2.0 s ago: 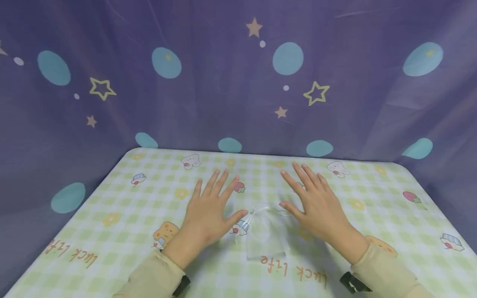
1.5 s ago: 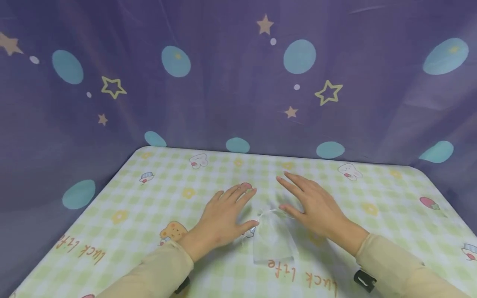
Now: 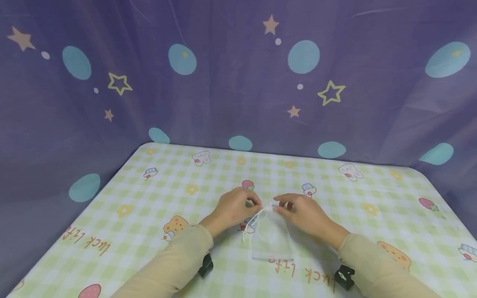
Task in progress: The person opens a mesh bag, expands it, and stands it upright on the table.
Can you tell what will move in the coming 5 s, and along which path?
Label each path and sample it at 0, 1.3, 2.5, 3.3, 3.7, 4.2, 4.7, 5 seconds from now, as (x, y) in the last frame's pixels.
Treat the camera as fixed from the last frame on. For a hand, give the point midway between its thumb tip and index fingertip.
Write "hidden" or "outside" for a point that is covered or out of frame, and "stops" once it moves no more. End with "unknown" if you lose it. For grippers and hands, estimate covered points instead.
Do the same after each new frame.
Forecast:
white mesh drawstring bag: (271, 234) (270, 224) (270, 226) (273, 221) (273, 220) (274, 216) (273, 216) (268, 216)
left hand: (256, 208) (265, 200) (261, 200) (259, 201) (258, 200) (256, 196) (254, 195) (254, 193)
right hand: (268, 205) (275, 199) (276, 200) (279, 199) (281, 197) (284, 196) stops

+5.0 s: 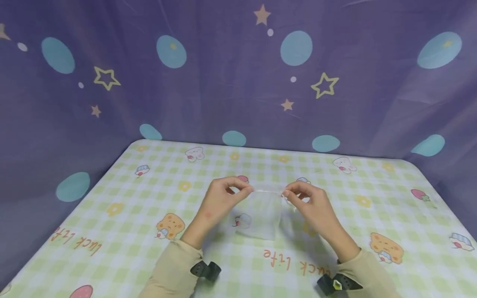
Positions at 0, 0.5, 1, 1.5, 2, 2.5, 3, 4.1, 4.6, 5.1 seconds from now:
white mesh drawstring bag: (262, 213) (263, 213) (268, 215) (270, 216) (271, 217) (270, 217) (268, 215) (264, 215) (265, 221) (265, 214)

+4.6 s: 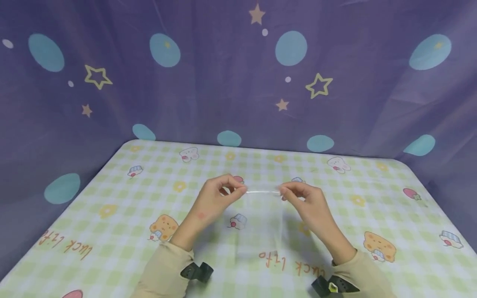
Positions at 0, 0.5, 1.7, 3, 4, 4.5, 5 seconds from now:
white mesh drawstring bag: (260, 221) (260, 214) (259, 199) (264, 180) (265, 181) (265, 194) (262, 196)
left hand: (241, 189) (243, 189) (246, 189) (243, 185) (237, 178) (250, 192) (244, 186)

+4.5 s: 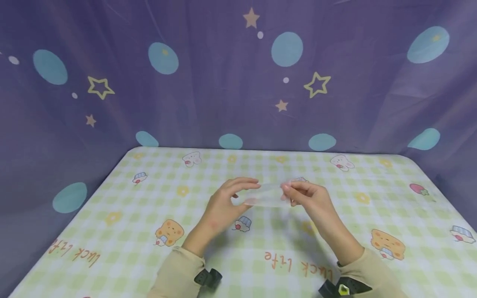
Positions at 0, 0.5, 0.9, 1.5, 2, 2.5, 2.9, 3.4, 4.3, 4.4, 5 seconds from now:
white mesh drawstring bag: (267, 195) (263, 197) (260, 201) (265, 203) (267, 208) (269, 210) (269, 216) (270, 222) (266, 209) (259, 201) (265, 194)
left hand: (252, 193) (245, 188) (245, 191) (252, 192) (251, 191) (254, 198) (260, 195) (259, 201) (253, 198) (252, 197) (261, 200)
right hand: (277, 187) (277, 188) (277, 185) (276, 190) (275, 189) (273, 194) (272, 194) (266, 199) (273, 189) (272, 190) (267, 197)

